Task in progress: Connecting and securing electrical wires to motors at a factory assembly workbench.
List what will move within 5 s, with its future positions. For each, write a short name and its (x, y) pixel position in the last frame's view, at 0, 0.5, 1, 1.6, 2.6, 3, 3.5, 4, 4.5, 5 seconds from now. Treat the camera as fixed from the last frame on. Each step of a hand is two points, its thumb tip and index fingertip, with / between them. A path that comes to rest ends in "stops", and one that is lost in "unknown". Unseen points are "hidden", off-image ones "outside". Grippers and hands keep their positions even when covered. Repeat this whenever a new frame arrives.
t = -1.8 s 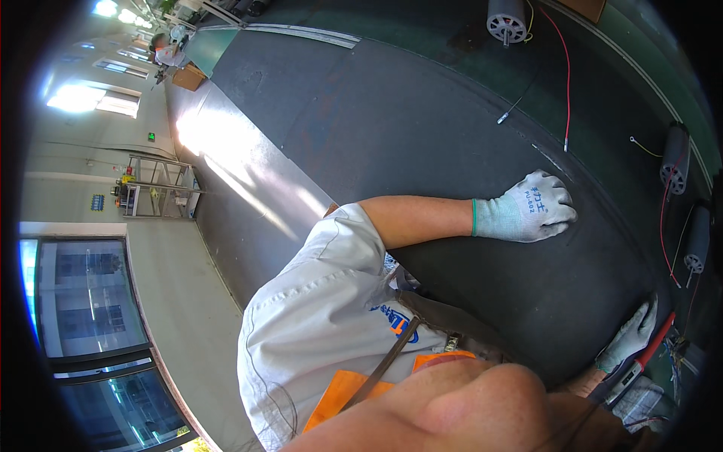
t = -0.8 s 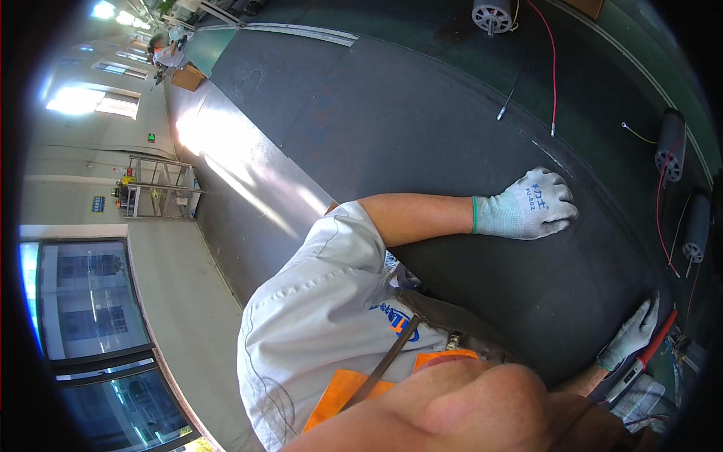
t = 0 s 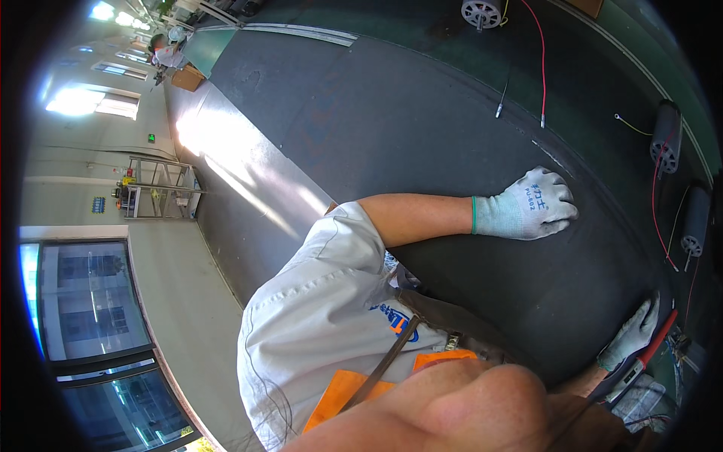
gray cylindrical motor with wires: (665, 137) (665, 137) (665, 137) (648, 107) (485, 270) (486, 277) (462, 217) (474, 235) (493, 274) (487, 273)
metal scissors with a yellow grip: hidden hidden hidden (630, 334) (630, 334) (630, 334) (562, 320) (560, 344) stops
left hand: (563, 227)/(569, 219) (561, 227)/(570, 218) (550, 213)/(562, 204) (567, 209)/(575, 197) (511, 194)/(512, 168) (525, 206)/(491, 212) (462, 159)/(475, 158) (497, 190)/(499, 182) (518, 226)/(503, 212) (524, 220)/(484, 221)

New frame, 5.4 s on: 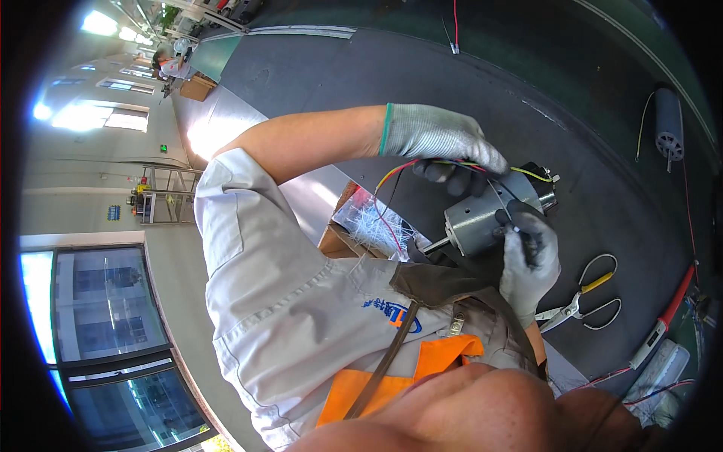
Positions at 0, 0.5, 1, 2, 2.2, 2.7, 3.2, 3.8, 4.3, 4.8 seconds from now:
gray cylindrical motor with wires: (495, 211) (492, 214) (500, 228) (503, 232) (510, 238) (508, 236) (496, 232) (498, 237) (489, 253) (493, 243)
white zip tie: (500, 200) (518, 182) (556, 183) (558, 182) (561, 195) (563, 201) (562, 191) (559, 203) (551, 180) (543, 159)
left hand: (508, 166)/(478, 188) (530, 162)/(522, 162) (536, 184)/(540, 175) (550, 191)/(555, 181) (540, 199)/(556, 177) (537, 226)/(540, 205) (534, 208)/(528, 192) (528, 220)/(539, 203) (519, 233)/(536, 219) (539, 221)/(527, 206)
right hand: (510, 229)/(519, 216) (526, 219)/(534, 205) (576, 194)/(577, 176) (563, 189)/(561, 172) (573, 207)/(577, 195) (592, 204)/(592, 200) (591, 170)/(581, 160) (587, 147)/(569, 144) (561, 128)/(549, 134) (568, 244)/(593, 212)

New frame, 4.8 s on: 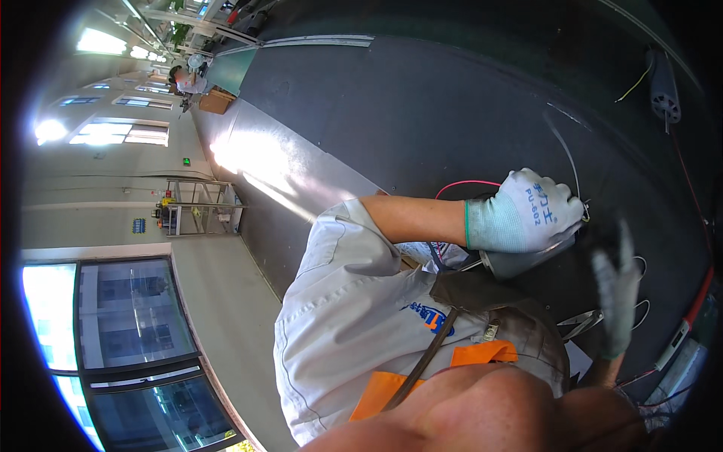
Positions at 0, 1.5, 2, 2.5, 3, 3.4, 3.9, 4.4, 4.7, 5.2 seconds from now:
gray cylindrical motor with wires: (525, 249) (498, 215) (499, 221) (499, 221) (499, 221) (510, 207) (535, 25) (546, 30) stops
metal scissors with a yellow grip: (604, 311) (604, 311) (600, 330) (583, 233) (621, 232) (640, 244) stops
white zip tie: (571, 162) (571, 162) (547, 167) (561, 160) (407, 178) hidden hidden hidden hidden hidden
blue test lead with clip: hidden hidden hidden hidden hidden hidden hidden (673, 250) (614, 225) (594, 166)
left hand: (569, 225)/(557, 211) (532, 173)/(531, 159) (574, 159)/(569, 145) (584, 153)/(582, 124) (428, 181)/(427, 158) (503, 202)/(506, 156) (481, 47)/(489, 52) (554, 138)/(561, 152) (569, 118)/(571, 130) (566, 108)/(577, 119)
right hand: (597, 246)/(620, 212) (640, 252)/(640, 227) (592, 364)/(614, 333) (567, 261)/(596, 217) (611, 250)/(632, 229) (524, 206)/(516, 213) (674, 207)/(677, 198) (673, 255)/(667, 251) (588, 209)/(585, 176) (595, 173)/(589, 124)

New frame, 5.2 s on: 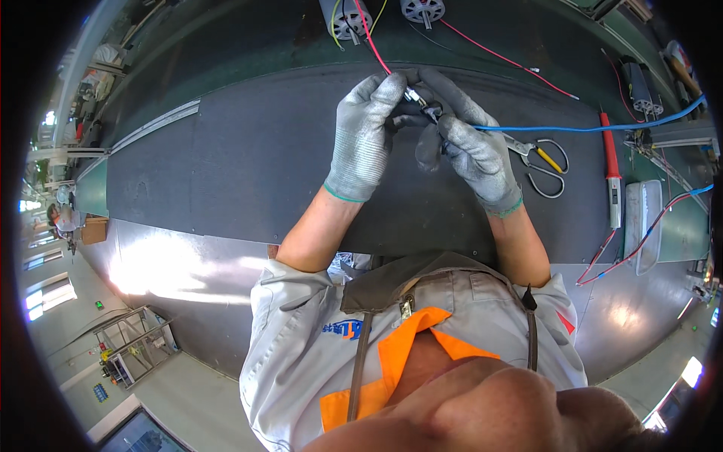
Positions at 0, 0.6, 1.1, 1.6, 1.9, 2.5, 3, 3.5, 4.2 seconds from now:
blue test lead with clip: (446, 118) (451, 107) (442, 107) (436, 97) (423, 97) (423, 100) (419, 96) (418, 95) (387, 84)
left hand: (396, 77)/(412, 81) (383, 88)/(409, 89) (387, 75)/(406, 70) (382, 69)/(401, 67) (383, 66)/(402, 67) (381, 66)/(408, 72) (372, 64)/(403, 69) (380, 74)/(407, 75) (349, 60)/(372, 53)
right hand: (452, 120)/(426, 79) (431, 114)/(419, 72) (574, 167)/(593, 136) (437, 97)/(428, 60) (422, 98)/(419, 57) (422, 105)/(420, 61) (422, 99)/(414, 56) (410, 99)/(416, 54) (612, 195)/(620, 182)

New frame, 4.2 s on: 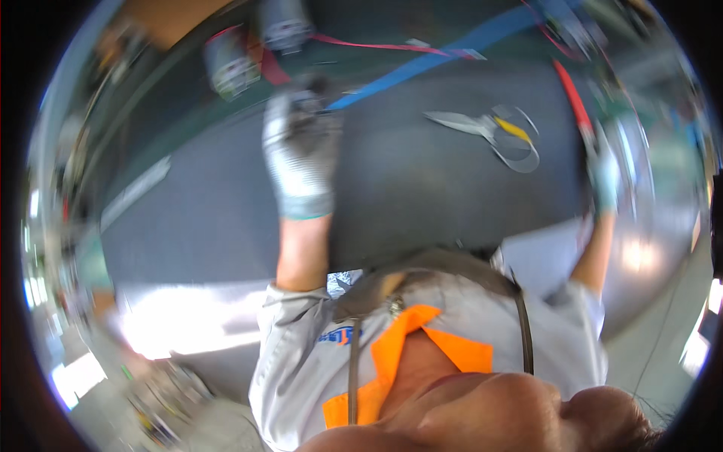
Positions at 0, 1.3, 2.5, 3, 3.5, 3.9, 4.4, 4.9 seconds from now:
gray cylindrical motor with wires: (285, 25) (285, 25) (277, 21) (304, 56) (331, 195) (335, 189) (312, 185) (334, 187)
metal scissors with a yellow grip: (490, 128) (490, 128) (490, 128) (490, 128) (490, 128) (490, 128) (490, 128) (544, 139)
blue test lead with clip: (322, 108) (358, 57) hidden hidden hidden hidden (628, 135) (628, 135)
left hand: (283, 93)/(305, 78) (271, 57)/(286, 49) (269, 109)/(260, 86) (274, 115)/(245, 97) (278, 163)/(268, 143) (283, 166)/(281, 147) (283, 160)/(286, 188) (310, 149)/(315, 158)
right hand: (592, 146)/(597, 131) (574, 98)/(571, 74) (269, 34)/(278, 16) (321, 48)/(301, 27) (378, 236)/(339, 238) (340, 148)/(335, 132) (309, 334)/(305, 319) (551, 154)/(556, 144)

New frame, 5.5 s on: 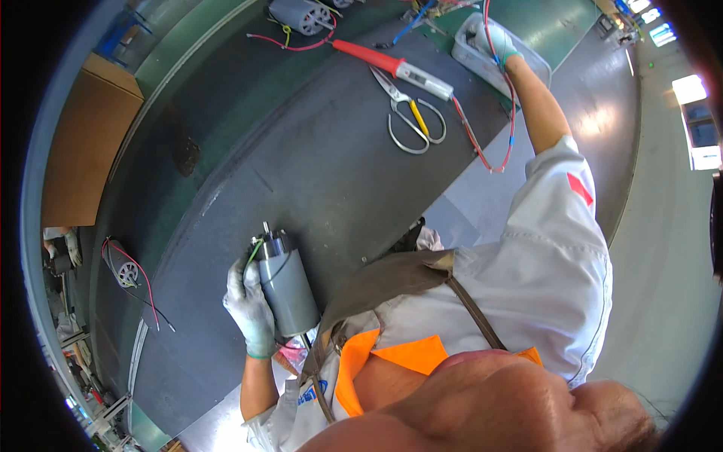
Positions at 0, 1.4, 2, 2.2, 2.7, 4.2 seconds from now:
gray cylindrical motor with wires: (285, 285) (284, 290) (289, 289) (293, 288) (296, 277) (304, 285)
white zip tie: hidden (255, 275) (263, 230) (266, 230) (291, 222) hidden
left hand: (251, 263)/(247, 254) (243, 262)/(250, 262) (260, 249)/(260, 243) (267, 244)/(266, 237) (276, 253)/(262, 237) (291, 247)/(275, 232)
right hand: (468, 41)/(468, 36) (305, 286)/(281, 293) (265, 225)/(253, 187) (270, 230)/(248, 207) (300, 204)/(299, 199) (399, 126)/(393, 114)

